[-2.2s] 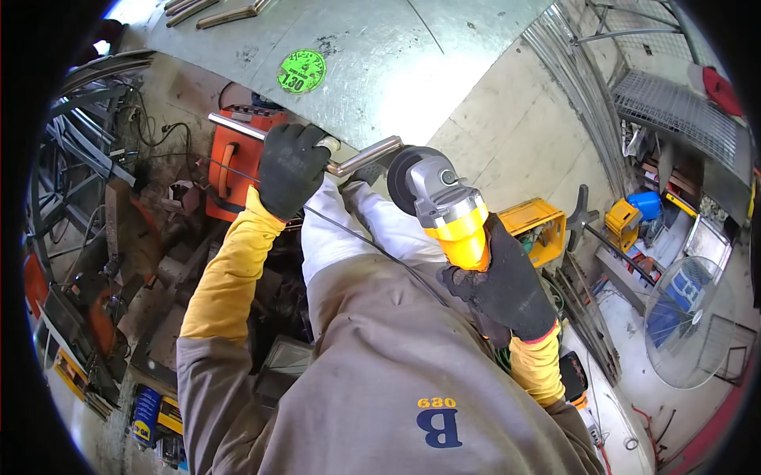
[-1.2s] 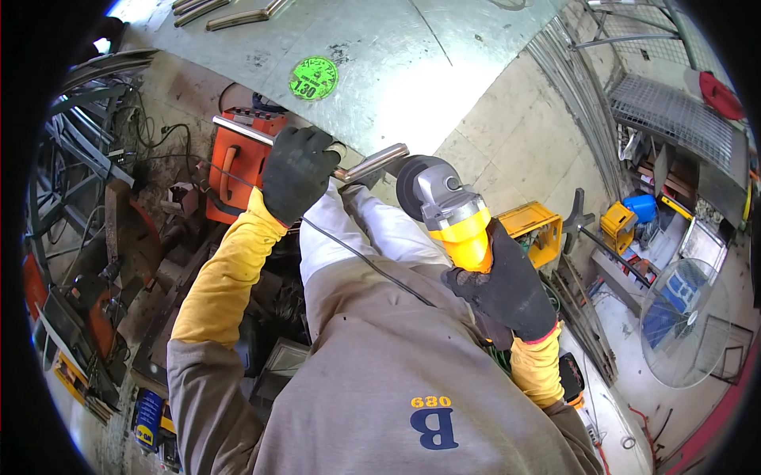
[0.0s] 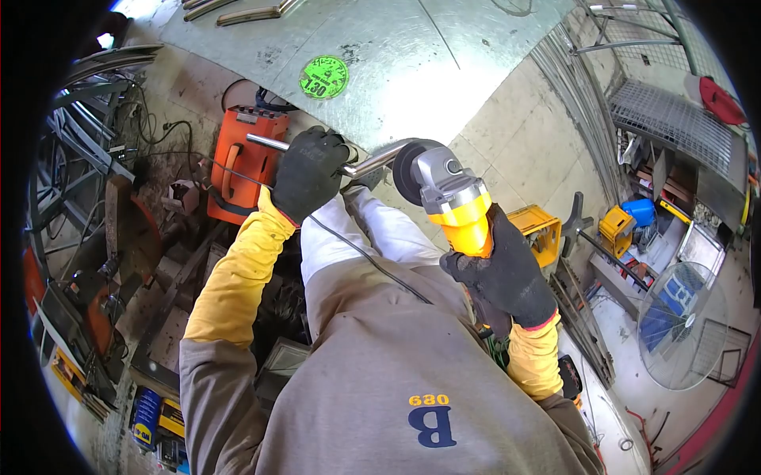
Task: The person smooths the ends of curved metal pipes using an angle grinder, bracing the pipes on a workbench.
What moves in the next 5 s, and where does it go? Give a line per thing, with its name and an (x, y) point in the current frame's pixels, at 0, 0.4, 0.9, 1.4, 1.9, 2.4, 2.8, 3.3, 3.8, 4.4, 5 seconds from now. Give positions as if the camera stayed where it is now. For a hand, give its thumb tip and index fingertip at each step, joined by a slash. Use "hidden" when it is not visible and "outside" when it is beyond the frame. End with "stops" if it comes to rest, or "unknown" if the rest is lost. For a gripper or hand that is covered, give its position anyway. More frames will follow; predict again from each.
left hand: (340, 164)/(347, 156) (340, 165)/(344, 159) (340, 167)/(343, 160) (342, 173)/(343, 167) (347, 171)/(346, 168) (355, 170)/(349, 170) (351, 170)/(355, 170) (358, 170)/(354, 172) (355, 168)/(352, 165) (346, 159)/(345, 155) (355, 159)/(346, 157)

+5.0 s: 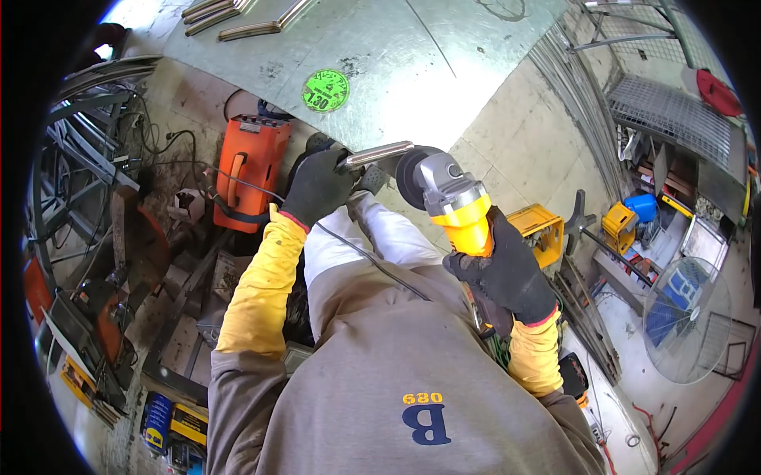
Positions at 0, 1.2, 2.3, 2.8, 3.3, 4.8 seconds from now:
yellow angle grinder: (461, 213) (458, 217) (457, 213) (573, 239) (582, 279) (525, 272)
bent steel pipe: (339, 169) (337, 162) (336, 162) (298, 208) (382, 295) (419, 102)
left hand: (358, 168)/(350, 166) (360, 178)/(347, 182) (351, 182)/(352, 184) (318, 207)/(331, 191) (426, 251)/(487, 241) (428, 110)/(452, 122)
right hand: (449, 259)/(463, 216) (447, 260)/(463, 217) (444, 259)/(460, 218) (561, 253)/(557, 217) (578, 292)/(576, 251) (530, 277)/(518, 253)

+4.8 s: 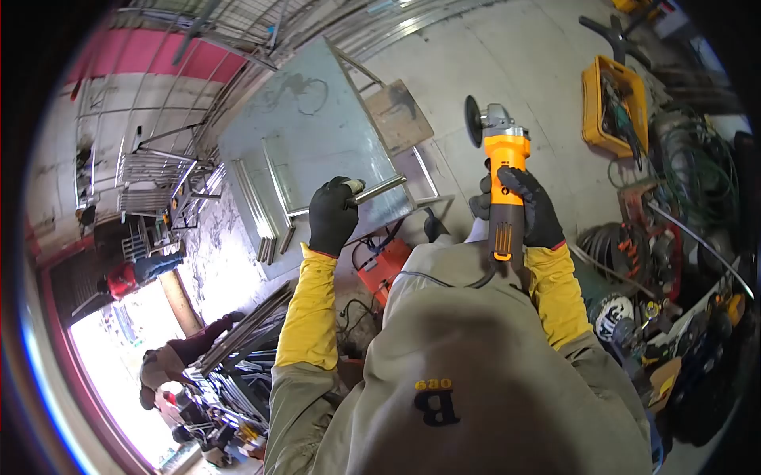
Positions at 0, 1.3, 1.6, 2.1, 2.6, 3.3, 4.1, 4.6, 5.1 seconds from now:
yellow angle grinder: (507, 172) (457, 214) (457, 212) (457, 211) (466, 209) (471, 189) (470, 196) stops
bent steel pipe: (339, 203) (347, 214) (349, 216) (350, 220) (352, 224) (358, 217) stops
left hand: (349, 197)/(361, 186) (352, 212)/(365, 196) (355, 217)/(366, 197) (355, 218)/(365, 198) (360, 225)/(365, 199) (392, 213)/(383, 194) stops
right hand: (504, 173)/(491, 168) (458, 223)/(450, 218) (458, 219)/(451, 217) (460, 223)/(450, 215) (470, 219)/(460, 219) (471, 191)/(464, 199) (468, 196)/(463, 207) (471, 198)/(467, 208) (475, 206)/(468, 206)

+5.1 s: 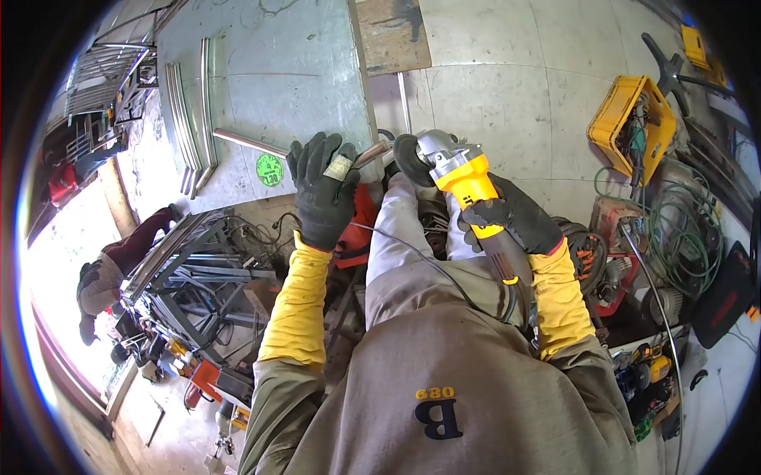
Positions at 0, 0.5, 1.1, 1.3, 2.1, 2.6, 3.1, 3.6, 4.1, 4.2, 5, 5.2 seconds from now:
yellow angle grinder: (473, 190) (472, 182) (474, 210) (478, 193) (469, 173) (477, 178) (467, 173) (468, 173) (471, 175) (470, 176) (471, 170) (479, 199)
right hand: (470, 209)/(457, 194) (472, 192)/(457, 186) (477, 215)/(456, 213) (479, 204)/(462, 198) (464, 191)/(454, 177) (472, 217)/(468, 176) (460, 209)/(457, 168) (460, 209)/(458, 168) (468, 208)/(459, 172) (467, 208)/(458, 172) (481, 168)/(456, 183) (493, 196)/(462, 210)

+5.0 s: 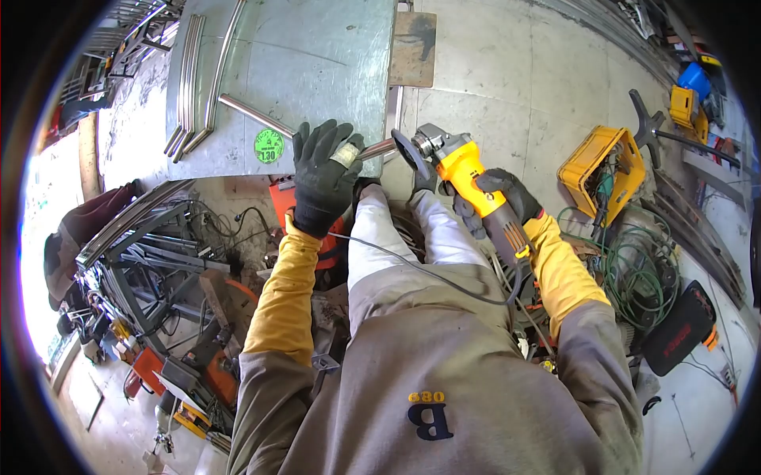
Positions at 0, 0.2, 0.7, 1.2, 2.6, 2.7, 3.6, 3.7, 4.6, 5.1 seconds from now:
yellow angle grinder: (468, 179) (472, 207) (474, 192) (470, 201) (484, 171) (486, 167) (514, 185) (514, 188) (439, 228) (439, 214)
bent steel pipe: (308, 141) (309, 141) (309, 142) hidden (308, 143) (308, 144) (283, 144) (281, 141) (281, 155) (281, 159)
right hand: (481, 178)/(451, 191) (486, 205)/(452, 216) (486, 186)/(454, 200) (490, 192)/(443, 205) (483, 188)/(468, 170) (484, 187)/(471, 167) (502, 209)/(499, 178) (502, 211)/(500, 180) (436, 236)/(425, 225) (435, 219)/(423, 218)

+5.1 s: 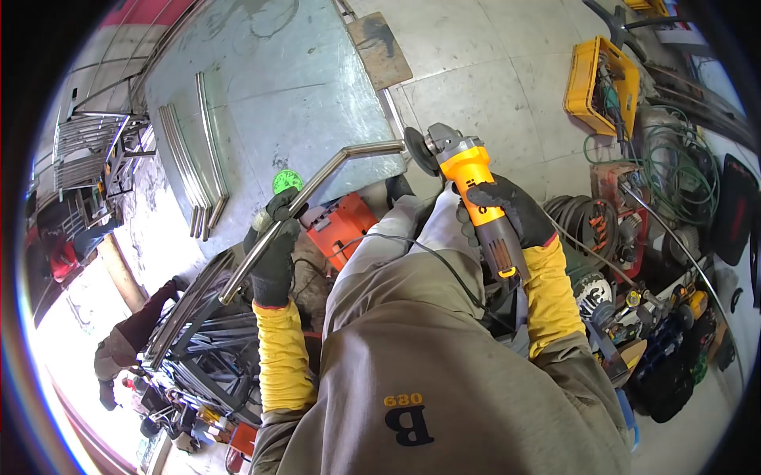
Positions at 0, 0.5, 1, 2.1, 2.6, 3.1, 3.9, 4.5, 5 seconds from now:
yellow angle grinder: (474, 184) (475, 178) (475, 178) (476, 174) (476, 177) (475, 178) (474, 176) (469, 165) (469, 169)
bent steel pipe: (303, 196) (303, 196) (302, 197) (299, 199) (297, 198) (295, 199) (288, 190) (288, 193) (288, 170)
left hand: (287, 224)/(285, 199) (287, 218)/(286, 197) (290, 218)/(286, 195) (287, 219)/(284, 195) (285, 214)/(282, 194) (283, 214)/(282, 192) (277, 201)/(276, 180) (275, 203)/(278, 180) (253, 170)/(267, 161)
right hand: (473, 189)/(462, 195) (472, 188)/(461, 179) (470, 190)/(463, 181) (473, 185)/(465, 178) (470, 192)/(463, 182) (470, 190)/(463, 180) (463, 196)/(461, 180) (462, 179)/(457, 172) (465, 181)/(458, 172)

